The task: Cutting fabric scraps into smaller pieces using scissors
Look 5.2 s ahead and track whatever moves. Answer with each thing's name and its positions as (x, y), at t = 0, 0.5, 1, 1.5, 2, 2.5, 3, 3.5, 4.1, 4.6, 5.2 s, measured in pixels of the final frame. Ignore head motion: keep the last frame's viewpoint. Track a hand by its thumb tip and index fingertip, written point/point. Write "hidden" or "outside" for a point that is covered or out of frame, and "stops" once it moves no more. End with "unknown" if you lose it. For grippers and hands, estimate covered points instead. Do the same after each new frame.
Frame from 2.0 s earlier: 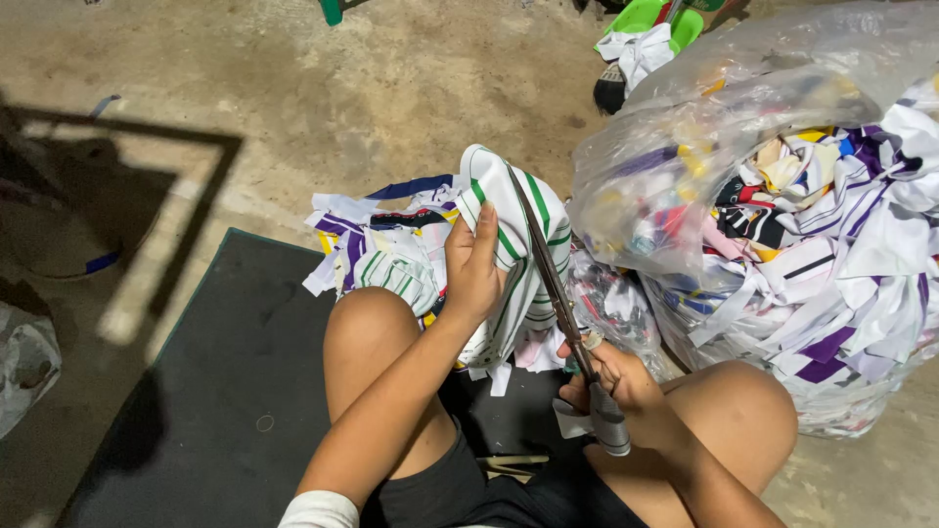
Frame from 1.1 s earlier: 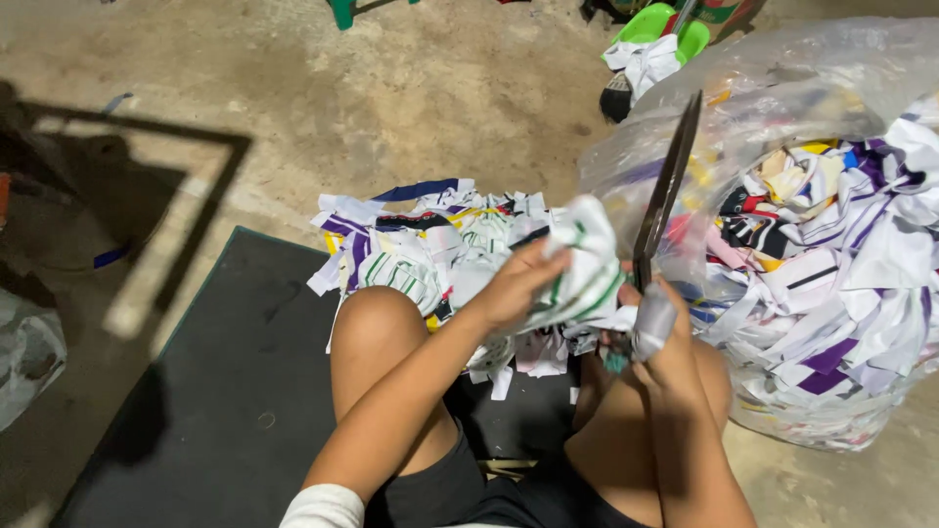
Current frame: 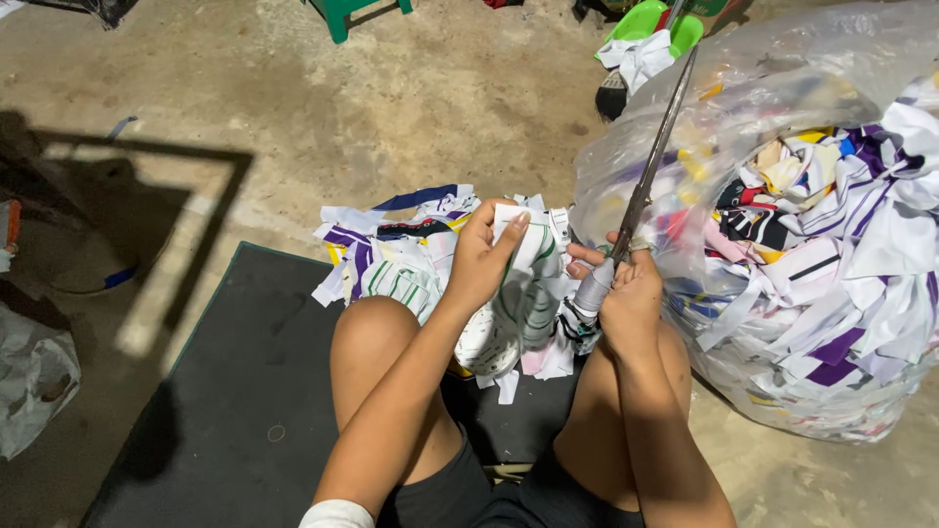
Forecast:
large metal scissors with cloth-wrapped handle: (635, 210) (636, 205) (674, 209) (701, 212) (700, 218) (691, 213) (689, 214) (674, 215) (616, 291) (563, 359) (557, 347)
white fabric with green stripes: (528, 279) (543, 296) (548, 297) (559, 303) (564, 299) (557, 307) (558, 305) (556, 307) (502, 272) (480, 232) (472, 237)
left hand: (522, 217)/(521, 210) (543, 235)/(544, 228) (550, 245)/(554, 235) (553, 268)/(549, 269) (570, 258)/(567, 244) (574, 264)/(573, 262) (582, 257)/(570, 271) (560, 252)/(538, 277) (473, 196)/(486, 219) (440, 180)/(465, 197) (426, 181)/(456, 166)
right hand: (563, 268)/(604, 234) (569, 271)/(605, 231) (583, 268)/(638, 228) (602, 263)/(665, 231) (612, 263)/(663, 240) (605, 264)/(653, 239) (605, 264)/(652, 240) (597, 267)/(639, 245) (635, 384)/(581, 326) (596, 381)/(554, 396) (577, 417)/(553, 387)

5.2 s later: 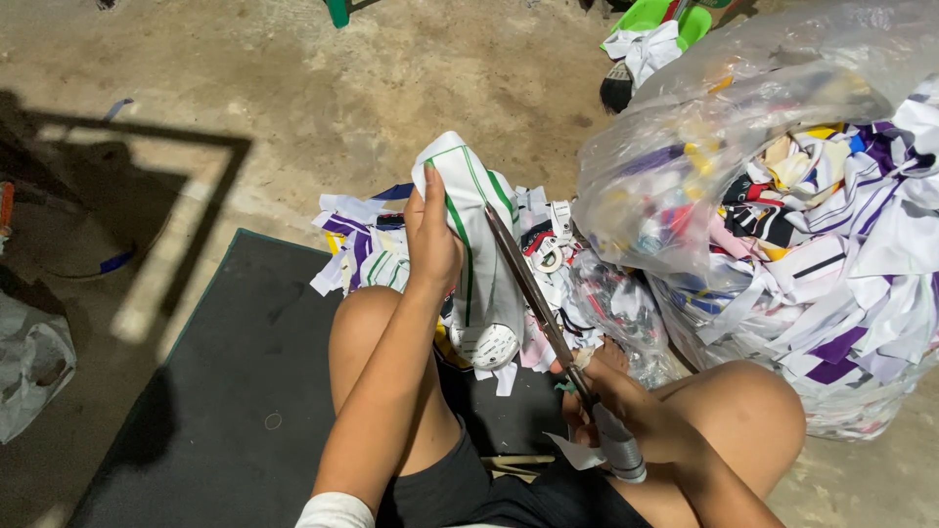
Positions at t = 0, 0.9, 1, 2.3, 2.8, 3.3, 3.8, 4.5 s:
large metal scissors with cloth-wrapped handle: (558, 340) (567, 316) stops
white fabric with green stripes: (474, 227) (513, 254) stops
left hand: (428, 169)/(459, 154) (478, 206)/(475, 244) (482, 208)/(475, 248) (471, 205)/(467, 243) (468, 205)/(470, 241) (468, 205)/(470, 240) (469, 206)/(467, 244) (464, 207)/(483, 227)
right hand: (576, 411)/(553, 381) (587, 382)/(557, 351) (579, 417)/(558, 352) (591, 424)/(560, 356) (588, 430)/(564, 363) (587, 426)/(562, 365) (586, 434)/(562, 365) (626, 386)/(562, 365)

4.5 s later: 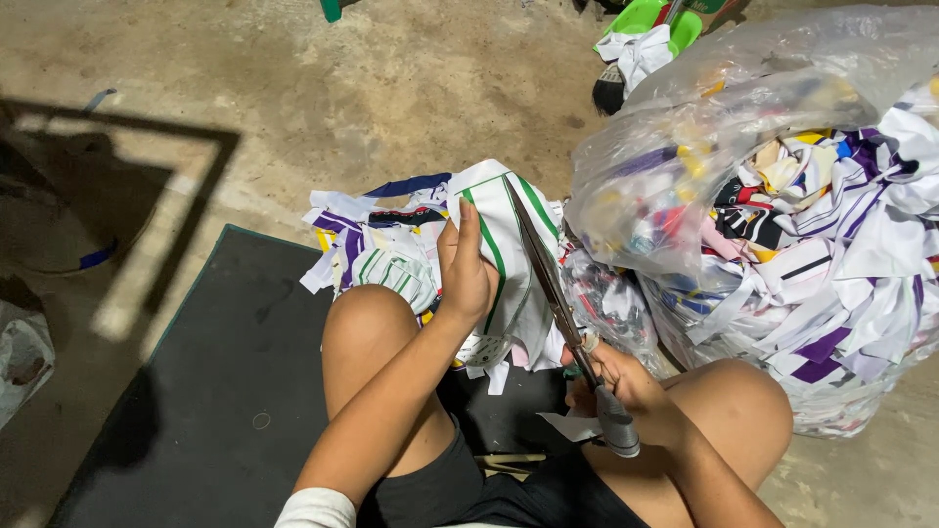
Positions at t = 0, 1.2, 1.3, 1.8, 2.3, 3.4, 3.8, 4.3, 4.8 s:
large metal scissors with cloth-wrapped handle: (562, 318) (639, 212) (636, 210) (649, 199) (625, 196) (638, 218) (624, 217) (601, 337) (582, 342)
white fabric with green stripes: (514, 257) (536, 302) (533, 311) (532, 297) (518, 294) (532, 311) (536, 303) (495, 274) (502, 271)
left hand: (465, 203)/(484, 224) (560, 250)/(571, 250) (566, 249)/(573, 242) (554, 245)/(551, 219) (544, 236)/(545, 240) (567, 263)/(556, 261) (553, 237)/(551, 238) (480, 185)/(479, 198) (480, 185)/(482, 194)
right hand: (625, 383)/(560, 363) (562, 273)/(607, 245) (570, 262)/(609, 240) (584, 253)/(617, 229) (565, 254)/(593, 239) (593, 274)/(611, 241) (577, 295)/(599, 252) (619, 416)/(586, 361) (611, 356)/(575, 377)

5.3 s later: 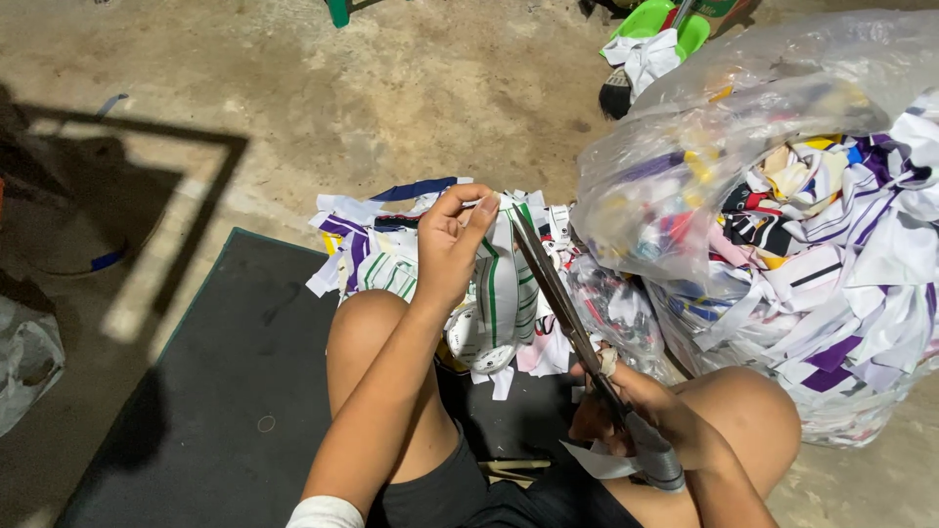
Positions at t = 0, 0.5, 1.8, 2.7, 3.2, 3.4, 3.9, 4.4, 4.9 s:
large metal scissors with cloth-wrapped handle: (581, 345) (573, 336) (570, 330) (568, 329) (570, 322) stops
white fabric with green stripes: (499, 282) (501, 286) (505, 283) (509, 281) (509, 296) (511, 296) (511, 295) (509, 299) (510, 306)
left hand: (492, 201)/(493, 201) (499, 202)/(503, 188) (495, 201)/(498, 191) (498, 204)/(502, 192) (518, 216)/(520, 208) (516, 215)/(518, 205) (513, 216)/(516, 205) (514, 218)/(517, 206) (525, 224)/(530, 224)
right hand: (609, 403)/(572, 371) (597, 392)/(564, 363) (585, 425)/(566, 376) (578, 418)/(571, 380) (592, 446)/(572, 375) (587, 432)/(572, 377) (588, 416)/(571, 377) (583, 424)/(569, 377) (573, 391)/(568, 375)

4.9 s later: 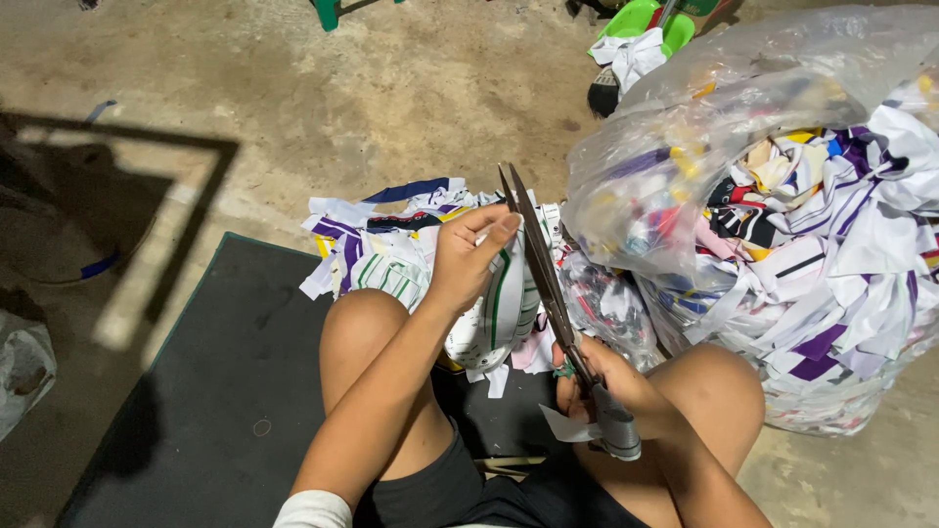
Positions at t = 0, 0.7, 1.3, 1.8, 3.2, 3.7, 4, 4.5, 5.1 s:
large metal scissors with cloth-wrapped handle: (558, 314) (556, 315) (556, 307) (625, 236) (660, 244) (647, 242) (637, 242) (587, 263) (610, 232)
white fabric with green stripes: (499, 299) (503, 302) (501, 307) (520, 317) (517, 348) (517, 348) (517, 348) (498, 347) (523, 217)
smaller white fabric piece with green stripes: hidden hidden hidden hidden (439, 334) (406, 264) stops
left hand: (512, 219)/(517, 218) (508, 222)/(511, 215) (515, 218)/(530, 214) (558, 259)/(566, 249) (436, 329)/(435, 275) (433, 208)/(424, 174) (456, 281)/(447, 255) (497, 350)/(490, 348) (546, 240)/(540, 203)
right hand: (564, 382)/(559, 367) (567, 415)/(558, 373) (571, 346)/(559, 363) (544, 307)/(584, 279) (606, 298)/(617, 279) (598, 300)/(613, 295) (598, 313)/(621, 314) (557, 338)/(561, 307) (568, 309)/(585, 260)

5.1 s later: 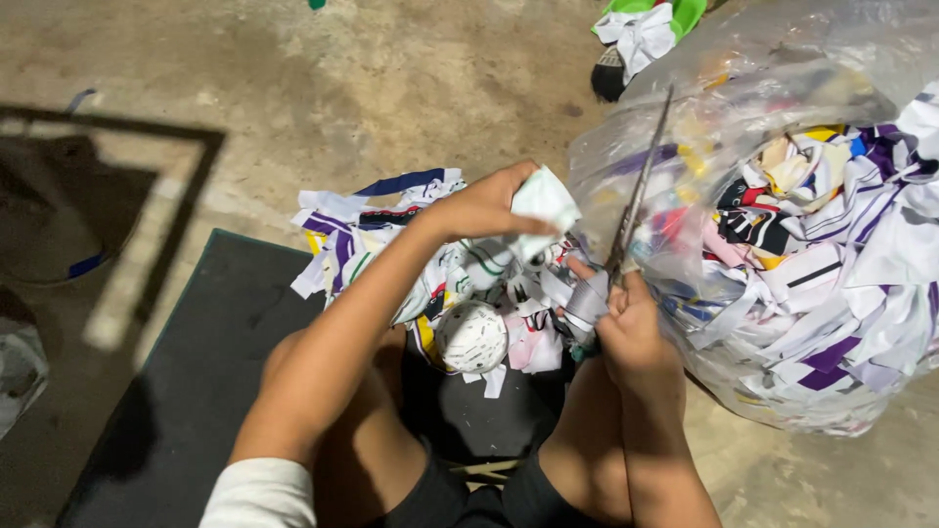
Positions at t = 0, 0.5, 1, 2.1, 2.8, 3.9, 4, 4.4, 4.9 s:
large metal scissors with cloth-wrapped handle: (624, 232) (560, 223) (608, 218) (624, 220) (685, 228) (620, 244) (585, 245) (621, 242) (774, 252)
white fabric with green stripes: (521, 227) (540, 217) (545, 254) (563, 202) (577, 253) (577, 340) (587, 347) (533, 306) (602, 273)
left hand: (555, 238)/(551, 199) (535, 232)/(548, 183) (540, 261)/(562, 219) (494, 157)/(529, 144) (533, 182)/(544, 188) (521, 246)/(520, 255) (515, 253)/(513, 260) (527, 293)/(512, 277) (502, 203)/(507, 196)
right hand: (576, 311)/(596, 259) (528, 292)/(549, 233) (568, 266)/(585, 243) (593, 265)/(590, 261) (637, 259)/(636, 254) (595, 301)/(604, 256) (579, 325)/(575, 265) (585, 296)/(616, 250) (694, 253)/(743, 242)

